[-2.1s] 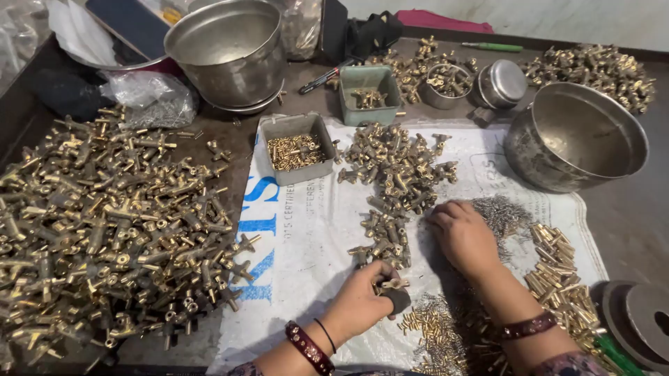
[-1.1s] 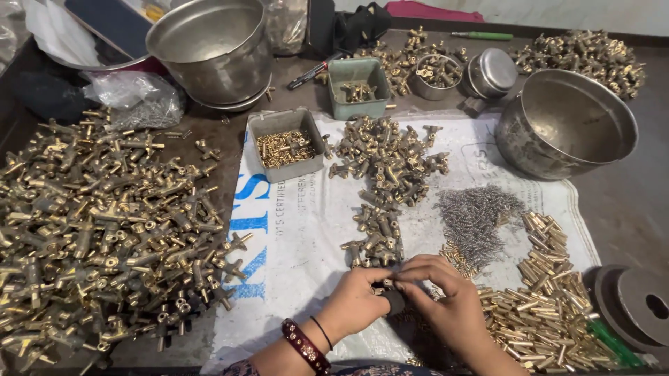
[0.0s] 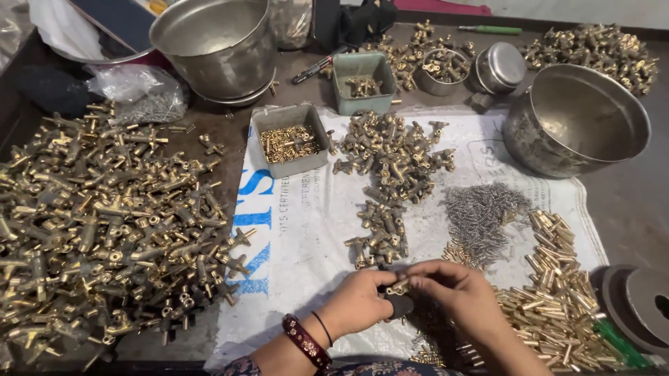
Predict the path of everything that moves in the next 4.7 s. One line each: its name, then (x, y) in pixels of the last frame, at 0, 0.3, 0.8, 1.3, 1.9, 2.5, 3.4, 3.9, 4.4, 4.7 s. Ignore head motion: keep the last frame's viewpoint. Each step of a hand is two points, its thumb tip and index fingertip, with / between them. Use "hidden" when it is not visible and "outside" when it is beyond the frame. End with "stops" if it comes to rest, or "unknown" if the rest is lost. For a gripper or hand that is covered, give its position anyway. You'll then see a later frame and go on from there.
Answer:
brass valve body: (397, 287) (399, 289) (393, 293) (379, 281) (383, 288) (382, 289) hidden hidden hidden hidden
brass valve body: hidden hidden hidden hidden hidden hidden (382, 259) (393, 277) (395, 285) (394, 273)
left hand: (407, 304)/(407, 296) (412, 306)/(404, 291) (400, 283)/(410, 286) (379, 251)/(391, 277) (385, 261)/(395, 276) (389, 264)/(399, 272) (379, 285)/(378, 255) (392, 297)/(407, 281) (393, 305)/(404, 287) (394, 295)/(410, 279)
right hand: (419, 281)/(411, 271) (426, 279)/(425, 259) (415, 292)/(417, 255) (418, 310)/(417, 296) (398, 296)/(401, 286) (400, 295)/(405, 286) (427, 253)/(425, 242) (415, 277)/(411, 265) (411, 289)/(410, 278) (526, 252)/(534, 240)

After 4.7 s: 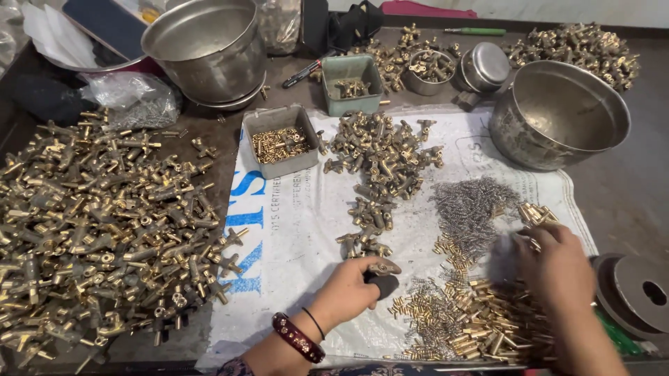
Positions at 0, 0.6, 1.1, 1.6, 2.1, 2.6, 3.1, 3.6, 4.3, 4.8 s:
brass valve body: (383, 268) (399, 283) (399, 293) (399, 296) (382, 293) (376, 282) (378, 284) hidden hidden hidden
left hand: (383, 289)/(399, 273) (400, 305)/(419, 290) (397, 310)/(407, 298) (390, 317)/(403, 309) (392, 275)/(399, 298) (375, 253)/(389, 287) (375, 257)/(385, 279) (369, 262)/(383, 268) (388, 294)/(398, 277) (391, 290)/(406, 274)
right hand: (511, 243)/(519, 231) (522, 258)/(526, 246) (426, 289)/(415, 279) (417, 294)/(408, 287) (449, 247)/(442, 236) (446, 242)/(443, 230) (393, 289)/(395, 278) (394, 259)/(392, 243) (421, 284)/(418, 268) (418, 280)/(414, 270)

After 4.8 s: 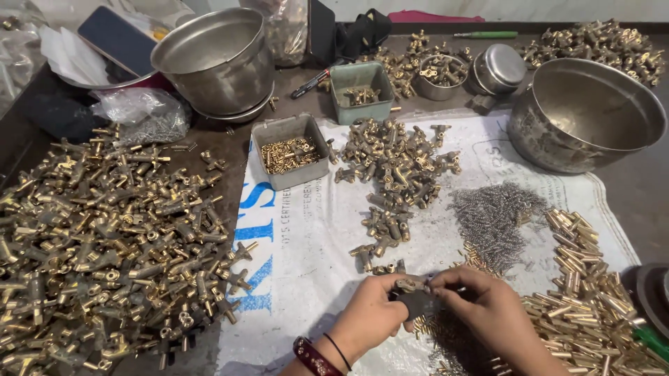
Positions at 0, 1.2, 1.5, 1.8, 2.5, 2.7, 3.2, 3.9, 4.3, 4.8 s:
brass valve body: (411, 285) (405, 279) (416, 303) (415, 306) (408, 289) (415, 293) (419, 299) (398, 300) stops
left hand: (414, 306)/(429, 288) (415, 298)/(421, 280) (412, 316)/(425, 294) (414, 317)/(419, 301) (417, 308)/(430, 295) (416, 318)/(433, 303) (427, 321)/(434, 309) (409, 276)/(416, 301) (397, 264)/(412, 296) (397, 269)/(415, 296)
right hand: (442, 294)/(438, 283) (450, 289)/(444, 272) (440, 301)/(443, 284) (433, 313)/(438, 298) (564, 260)/(569, 247) (549, 257)/(555, 245) (439, 287)/(435, 284) (461, 282)/(458, 270) (426, 327)/(417, 310) (434, 296)/(429, 283)

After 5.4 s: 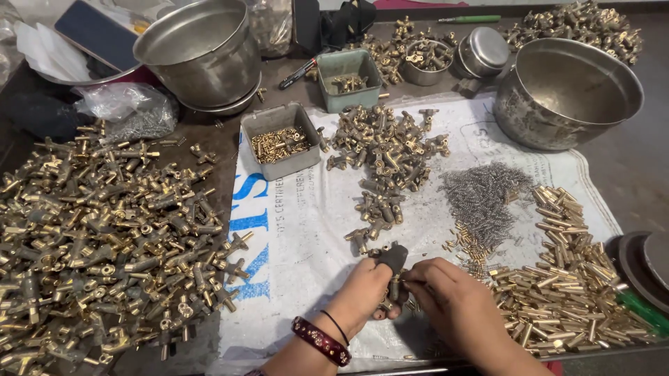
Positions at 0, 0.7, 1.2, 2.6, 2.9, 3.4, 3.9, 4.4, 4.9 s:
brass valve body: hidden hidden hidden (385, 250) (390, 253) (399, 257) (392, 261) (410, 270) (409, 277)
left hand: (395, 260)/(404, 282) (393, 246)/(408, 273) (388, 253)/(407, 274) (397, 265)/(407, 288) (390, 253)/(400, 274) (403, 279)/(402, 251) (411, 272)/(405, 264) (412, 290)/(417, 267) (415, 295)/(424, 279)
right hand: (414, 290)/(414, 279) (409, 286)/(412, 271) (428, 267)/(427, 262) (407, 296)/(409, 281) (406, 260)/(402, 234) (418, 267)/(419, 244) (427, 290)/(428, 273) (451, 267)/(443, 250) (438, 276)/(427, 268)

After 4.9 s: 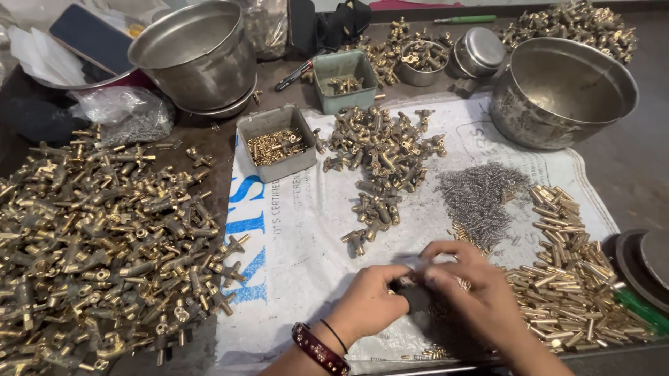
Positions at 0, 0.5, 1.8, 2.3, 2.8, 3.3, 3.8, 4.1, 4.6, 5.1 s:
brass valve body: (406, 280) (392, 267) (389, 289) (393, 290) (392, 297) hidden hidden hidden hidden hidden
brass valve body: (356, 240) (356, 240) (356, 240) (356, 240) (356, 240) (356, 240) (347, 238) (345, 239) (391, 259) (396, 292)
left hand: (412, 299)/(420, 282) (406, 280)/(415, 269) (396, 256)/(407, 284) (394, 253)/(404, 282) (389, 279)/(404, 285) (197, 244)/(186, 212) (340, 250)/(340, 227) (353, 272)/(353, 236) (380, 267)/(388, 242) (409, 308)/(407, 284)
right hand: (434, 279)/(423, 272) (545, 230)/(544, 214) (421, 300)/(422, 284) (411, 291)/(409, 275) (414, 302)/(416, 288) (374, 274)/(375, 248) (370, 261)/(372, 243) (436, 233)/(436, 223) (443, 290)/(430, 278) (441, 293)/(436, 279)

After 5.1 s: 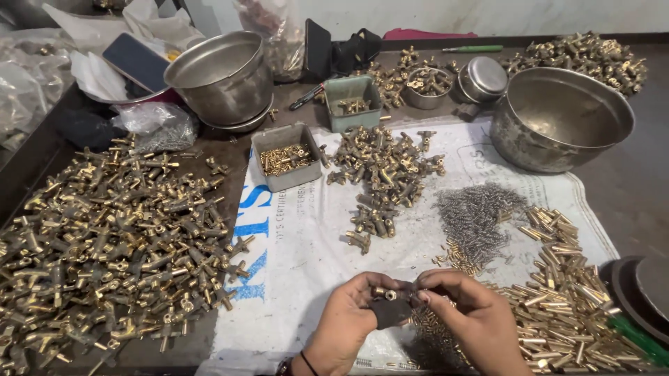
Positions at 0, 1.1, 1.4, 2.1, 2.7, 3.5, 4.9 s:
brass valve body: (387, 295) (380, 311) (379, 318) (320, 283) (377, 321) (373, 329) (372, 323)
left hand: (396, 309)/(397, 287) (396, 324)/(390, 307) (391, 337)/(392, 316) (332, 300)/(340, 278) (384, 343)/(393, 332) (372, 355)/(389, 344) (380, 349)/(398, 331)
right hand: (429, 299)/(426, 285) (522, 228)/(530, 219) (504, 238)/(505, 230) (414, 311)/(407, 297) (405, 315)/(403, 299) (386, 329)/(383, 322) (441, 294)/(434, 274)

